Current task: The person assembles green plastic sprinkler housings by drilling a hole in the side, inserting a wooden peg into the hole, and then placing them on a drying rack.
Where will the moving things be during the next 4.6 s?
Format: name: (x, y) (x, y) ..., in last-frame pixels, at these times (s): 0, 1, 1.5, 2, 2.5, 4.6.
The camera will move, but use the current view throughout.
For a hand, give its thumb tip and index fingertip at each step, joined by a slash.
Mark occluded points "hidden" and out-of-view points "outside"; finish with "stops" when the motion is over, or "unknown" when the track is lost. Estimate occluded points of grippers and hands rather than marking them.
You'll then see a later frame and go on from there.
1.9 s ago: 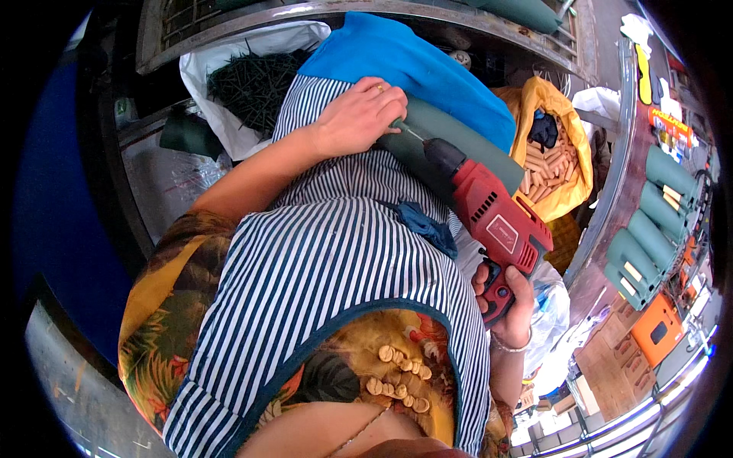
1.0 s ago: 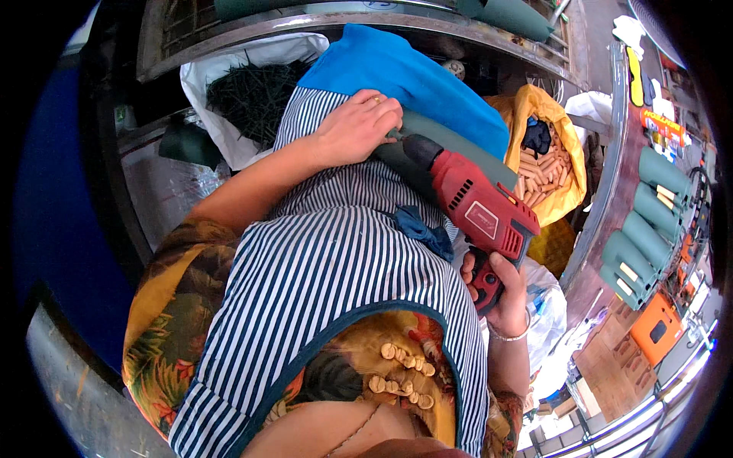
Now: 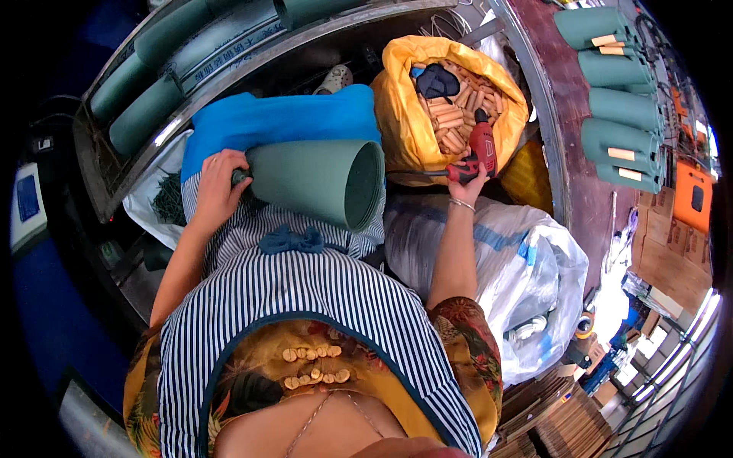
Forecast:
red electric drill: (482, 147) (470, 133) stops
green plastic housing: (315, 181) (298, 191) (318, 202) (302, 182) (296, 154) (317, 136)
wooden peg handle: hidden (367, 163) (258, 221) (256, 146) (239, 114) (289, 96)
left hand: (246, 180)/(243, 165) (257, 192)/(242, 166) (254, 223)/(236, 201) (234, 160)/(237, 145) (238, 133)/(239, 136) (257, 103)/(266, 86)
right hand: (481, 162)/(472, 149) (404, 166)/(401, 143) (270, 231)/(264, 212) (548, 254)/(567, 250) (541, 279)/(559, 274) (458, 377)/(466, 373)

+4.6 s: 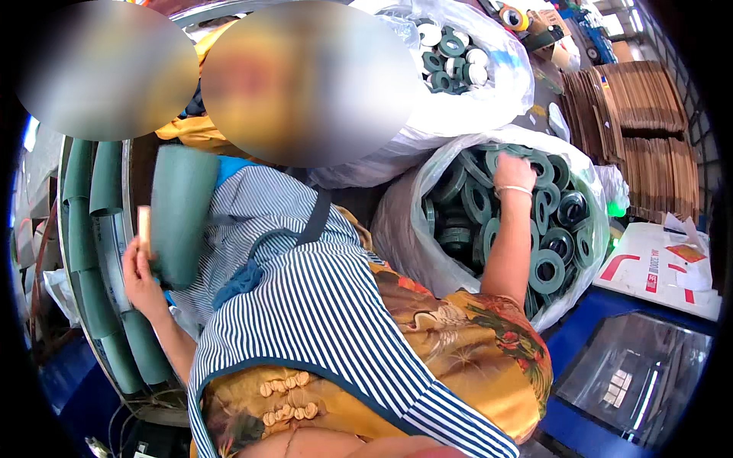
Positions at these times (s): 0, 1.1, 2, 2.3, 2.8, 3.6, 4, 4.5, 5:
green plastic housing: (181, 214) (158, 231) (107, 222) (113, 240) (118, 222) (139, 269) (111, 249) (149, 235) (168, 44)
wooden peg handle: (144, 227) (154, 236) (101, 246) (81, 234) (115, 228) (113, 256) (89, 260) (151, 233) (205, 53)
green ring-shaped base cap: hidden (371, 88) (181, 109) (191, 130) (166, 113) (175, 179) (157, 137) (189, 146) hidden
left hand: (139, 252)/(133, 241) (166, 272)/(148, 265) (115, 296)/(100, 275) (91, 274)/(92, 244) (116, 285)/(97, 277) (130, 280)/(142, 266) (100, 301)/(103, 280) (148, 285)/(126, 275) (161, 72)/(182, 46)
right hand: (491, 166)/(493, 155) (374, 45)/(371, 53) (201, 112)/(180, 86) (226, 195)/(184, 152) (209, 96)/(180, 104) (201, 228)/(156, 229) (175, 167)/(153, 134) (195, 127)/(181, 140) (264, 64)/(249, 72)

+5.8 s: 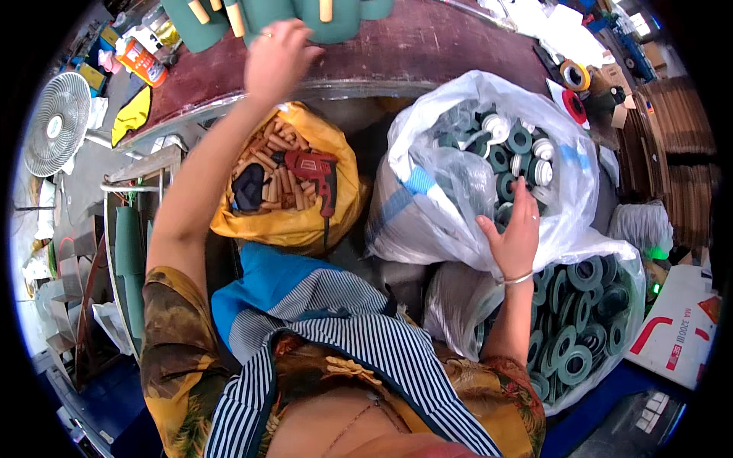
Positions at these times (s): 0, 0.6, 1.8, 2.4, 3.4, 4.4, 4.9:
white sack of green and white lids: (487, 172) (487, 172) (487, 172) (487, 172) (467, 182) (461, 186) (473, 192)
left hand: (316, 51)/(308, 33) (377, 169)/(375, 157) (376, 146)/(390, 141) (363, 146)/(387, 145) (396, 139)/(411, 141) (391, 140)/(404, 148) (397, 204)/(394, 183)
right hand: (479, 217)/(522, 177) (489, 125)/(498, 127) (418, 155)/(410, 141) (458, 83)/(460, 90) (498, 58)/(500, 51) (447, 91)/(445, 88) (496, 274)/(495, 259)

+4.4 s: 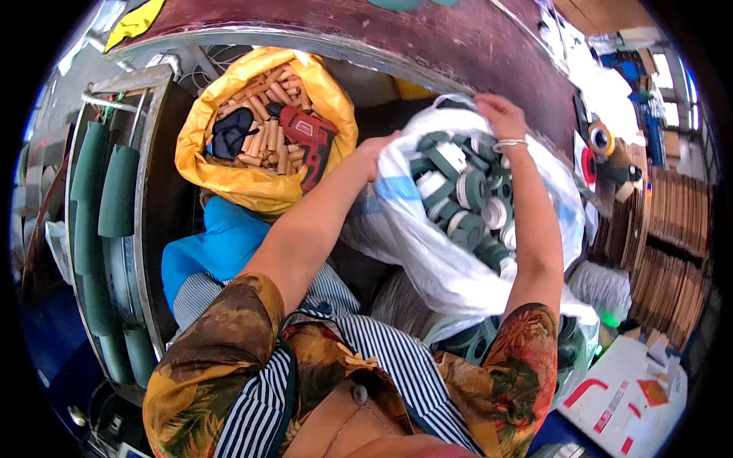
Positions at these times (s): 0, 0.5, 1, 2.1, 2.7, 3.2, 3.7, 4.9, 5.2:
white sack of green and white lids: (464, 206) (486, 227) (487, 243) (483, 220) (491, 262) (298, 354) stops
green plastic housing: hidden hidden hidden hidden hidden hidden (268, 423) (295, 394) (216, 386)
left hand: (400, 130)/(411, 142) (388, 201)/(391, 178) (403, 240)/(387, 194) (395, 237)/(406, 218) (396, 250)/(407, 242) (293, 297)/(286, 284) (191, 350)/(189, 356) (323, 404)/(316, 410) (252, 395)/(240, 397)
right hand: (480, 103)/(478, 99) (468, 302)/(472, 287) (480, 280)/(486, 279) (524, 238)/(516, 230) (468, 294)/(468, 287) (400, 283)/(413, 273) (232, 301)/(216, 289) (210, 334)/(198, 339) (223, 415)/(205, 419)

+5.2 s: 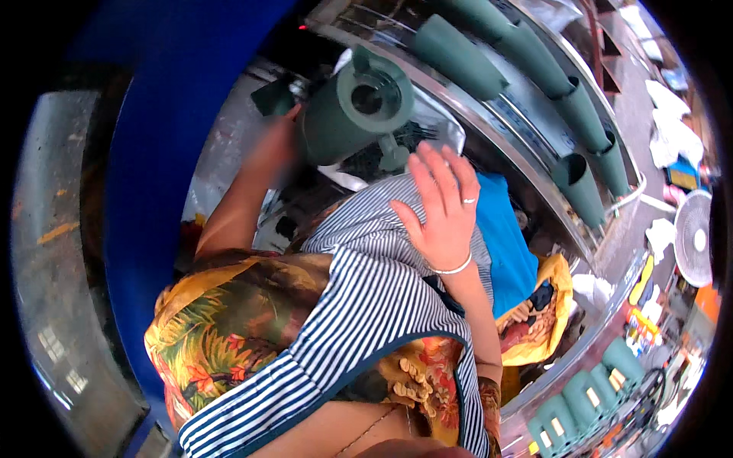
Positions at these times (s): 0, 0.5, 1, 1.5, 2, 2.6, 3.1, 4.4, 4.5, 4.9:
green plastic housing: (353, 111) (406, 131) (408, 120) (424, 119) (557, 163) (509, 143) (241, 170) (253, 186) stops
green plastic housing: (274, 97) (274, 97) (274, 97) (274, 97) (274, 97) (274, 97) (274, 97) (250, 111) (250, 126) (309, 129)
left hand: (296, 135)/(302, 114) (365, 91)/(381, 102) (366, 99)/(380, 105) (366, 93)/(380, 101) (465, 83)/(477, 93) (401, 75)/(417, 84) (222, 199)/(212, 193) (253, 116)/(250, 111) (231, 137)/(229, 140) (234, 93)/(244, 92)
right hand: (396, 203)/(411, 164) (403, 176)/(420, 126) (421, 188)/(452, 152) (449, 180)/(477, 166) (536, 233)/(549, 233) (527, 190)/(534, 185) (496, 208)/(493, 201) (487, 245)/(482, 238) (476, 221)/(471, 214) (384, 156)/(402, 124)

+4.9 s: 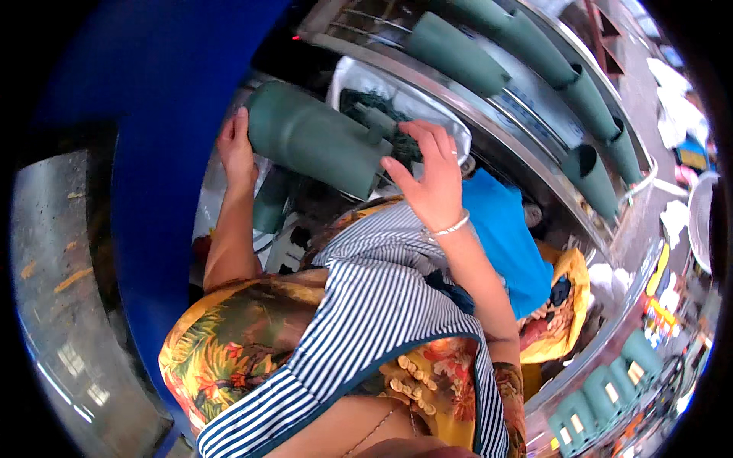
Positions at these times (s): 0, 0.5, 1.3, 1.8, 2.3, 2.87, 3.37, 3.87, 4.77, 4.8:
green plastic housing: (315, 140) (388, 139) (383, 149) (399, 147) (360, 131) (279, 136) (279, 132) (306, 137) stops
left hand: (238, 109)/(248, 107) (307, 77)/(316, 80) (319, 106)/(335, 113) (341, 115)/(360, 115) (304, 125)/(316, 117) (259, 155)/(248, 151) (274, 159)/(266, 151) (284, 203)/(282, 194) (239, 234)/(237, 230) (236, 236)/(236, 233)
right hand: (391, 162)/(407, 129) (447, 162)/(463, 151) (405, 203)/(416, 161) (429, 199)/(438, 155) (434, 195)/(458, 158) (471, 228)/(486, 202) (455, 231)/(467, 206) (442, 240)/(448, 217) (457, 218)/(458, 204) (454, 217)/(455, 203)

